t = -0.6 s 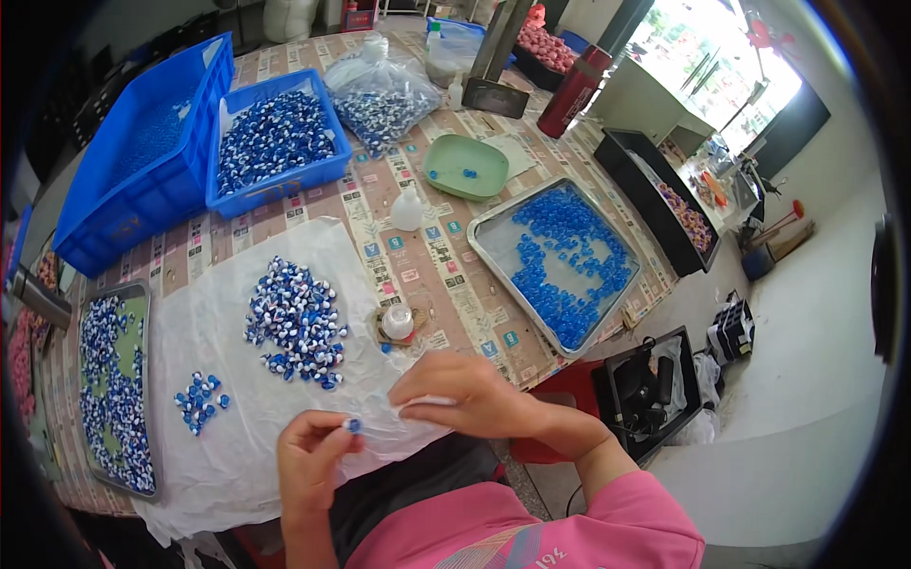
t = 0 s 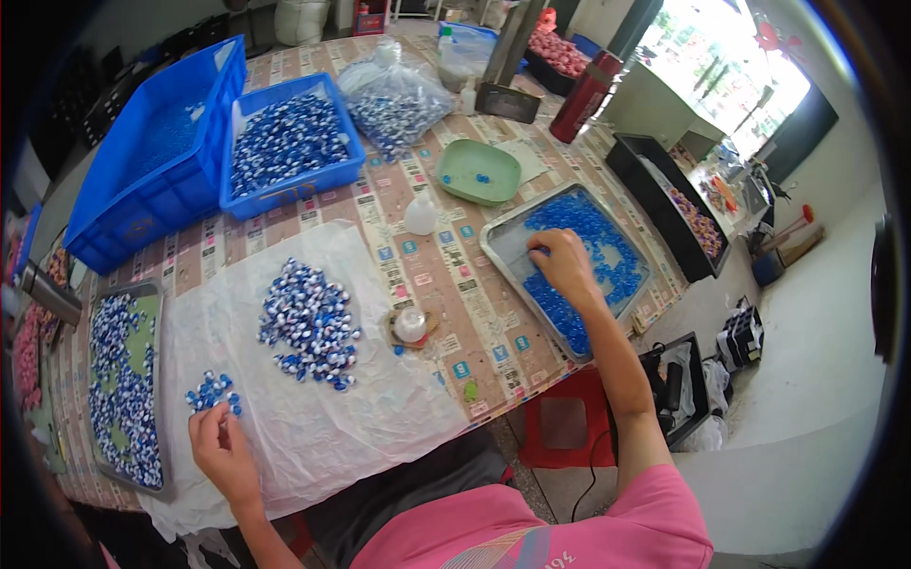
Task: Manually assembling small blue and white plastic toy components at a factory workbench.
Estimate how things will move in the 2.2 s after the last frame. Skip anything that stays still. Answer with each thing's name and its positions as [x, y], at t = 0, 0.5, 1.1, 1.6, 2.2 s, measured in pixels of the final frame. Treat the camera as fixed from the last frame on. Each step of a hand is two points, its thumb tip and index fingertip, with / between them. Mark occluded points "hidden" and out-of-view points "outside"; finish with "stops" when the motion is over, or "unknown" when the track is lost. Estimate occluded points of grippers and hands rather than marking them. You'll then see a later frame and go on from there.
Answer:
small translucent blue cap: hidden [442, 348] [413, 392] [410, 410] [405, 353]
left hand: [230, 419]/[226, 407] [255, 378]/[255, 359] [313, 419]/[314, 408] [371, 429]/[377, 417] [361, 431]/[364, 416]
right hand: [536, 256]/[535, 245] [454, 347]/[447, 334] [419, 405]/[408, 384] [418, 416]/[406, 403] [417, 362]/[407, 348]

